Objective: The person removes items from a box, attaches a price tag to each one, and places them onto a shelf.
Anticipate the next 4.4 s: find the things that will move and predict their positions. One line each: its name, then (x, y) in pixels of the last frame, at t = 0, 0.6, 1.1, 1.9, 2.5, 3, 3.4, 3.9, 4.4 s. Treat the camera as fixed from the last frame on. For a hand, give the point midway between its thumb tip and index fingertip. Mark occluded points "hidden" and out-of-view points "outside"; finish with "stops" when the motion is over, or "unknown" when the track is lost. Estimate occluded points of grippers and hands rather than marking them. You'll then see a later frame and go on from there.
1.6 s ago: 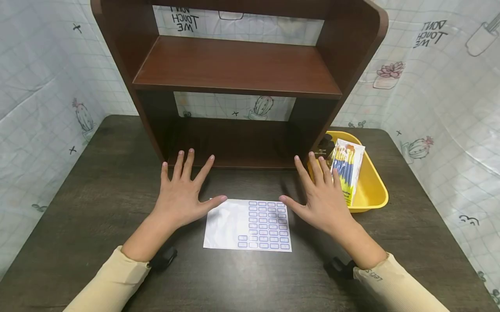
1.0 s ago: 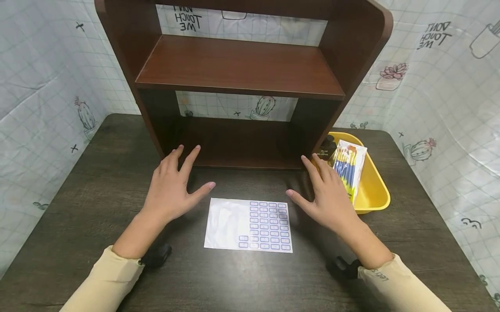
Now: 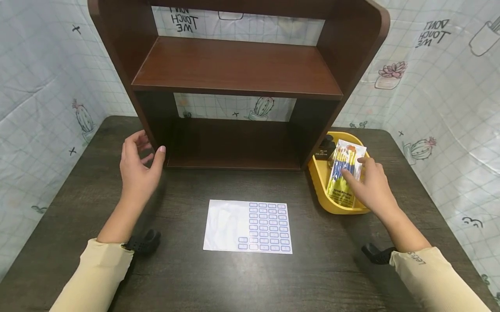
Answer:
pack of artist paintbrushes: (346, 173) (346, 173) (346, 173) (354, 162) (343, 165) (321, 181) (308, 196) (292, 213) (278, 219)
left hand: (164, 140) (165, 133) (165, 133) (166, 134) (167, 137) (171, 162) (193, 170) (238, 192) (246, 208)
right hand: (358, 164) (355, 173) (349, 175) (359, 159) (349, 162) (327, 178) (314, 191) (298, 208) (286, 214)

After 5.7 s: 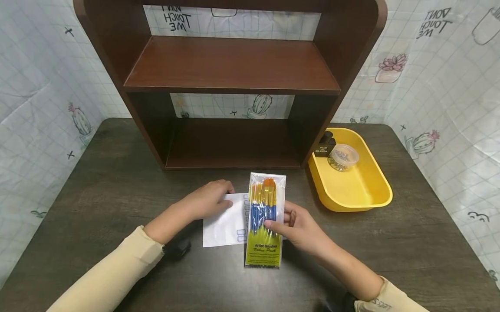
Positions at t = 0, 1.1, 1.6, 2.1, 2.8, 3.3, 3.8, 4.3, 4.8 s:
white sheet of price tag stickers: (245, 218) (222, 157) (221, 164) (235, 175) (249, 179) (246, 173) (242, 170) (237, 174) (237, 175)
left hand: (242, 198) (214, 152) (219, 155) (234, 163) (245, 174) (256, 188) stops
right hand: (274, 216) (272, 215) (282, 213) (286, 204) (280, 199) (280, 192) (282, 192) (274, 188) (275, 189)

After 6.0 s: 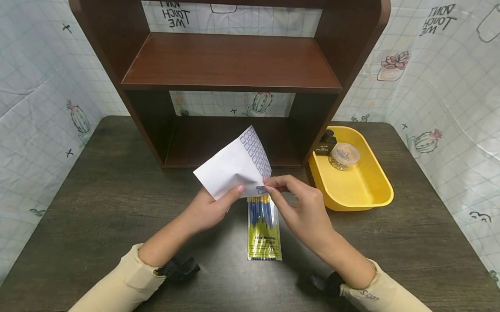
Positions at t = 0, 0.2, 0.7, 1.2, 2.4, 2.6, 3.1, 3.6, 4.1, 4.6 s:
white sheet of price tag stickers: (238, 165) (238, 165) (231, 173) (192, 193) (193, 207) stops
left hand: (252, 183) (251, 183) (242, 188) (208, 195) (169, 219) (168, 222) (166, 223) (209, 210) (239, 206) (253, 204)
right hand: (274, 189) (275, 190) (277, 192) (284, 195) (290, 200) (290, 200) (289, 199) (284, 201) (276, 204) (273, 207)

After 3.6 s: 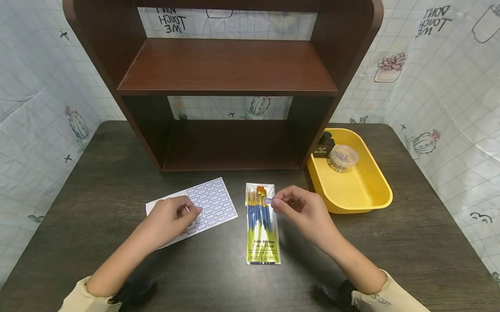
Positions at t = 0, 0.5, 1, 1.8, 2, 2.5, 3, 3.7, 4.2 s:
left hand: (207, 214) (237, 210) (252, 208) (257, 209) stops
right hand: (282, 204) (274, 207) (272, 210) (271, 210) (271, 210) (273, 211) stops

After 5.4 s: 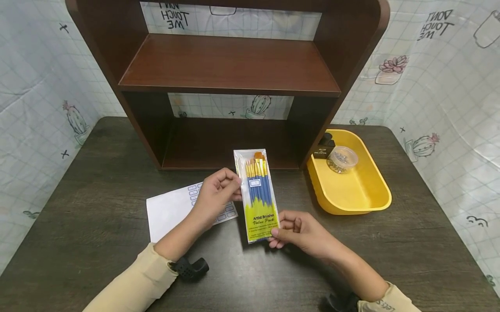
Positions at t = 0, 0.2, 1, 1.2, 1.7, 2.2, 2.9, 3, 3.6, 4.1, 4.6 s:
pack of artist paintbrushes: (256, 196) (256, 193) (255, 176) (254, 167) (255, 130) (258, 82) (243, 46) (245, 46) (244, 55) (240, 58) (239, 59)
left hand: (250, 183) (248, 181) (165, 158) (155, 148) (162, 140) stops
right hand: (278, 230) (279, 229) (280, 218) (281, 211) (282, 180) (278, 129) (259, 78) (258, 73) (258, 69) (259, 70) (261, 75)

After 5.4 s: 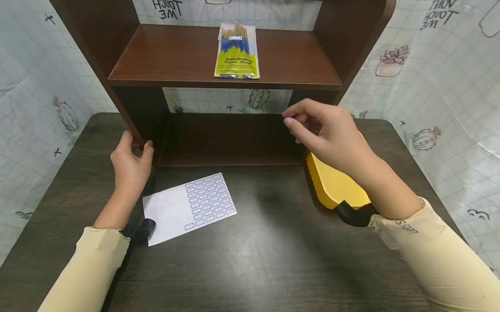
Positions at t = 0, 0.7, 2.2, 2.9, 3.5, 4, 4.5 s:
small black bottle: (324, 145) (324, 145) (323, 140) (341, 130) (340, 150) (294, 176) (266, 195)
left hand: (156, 139) (156, 139) (156, 139) (155, 139) (158, 149) (176, 181) (189, 196)
right hand: (294, 123) (343, 139) (331, 134) (357, 129) (354, 153) (308, 177) (277, 198)

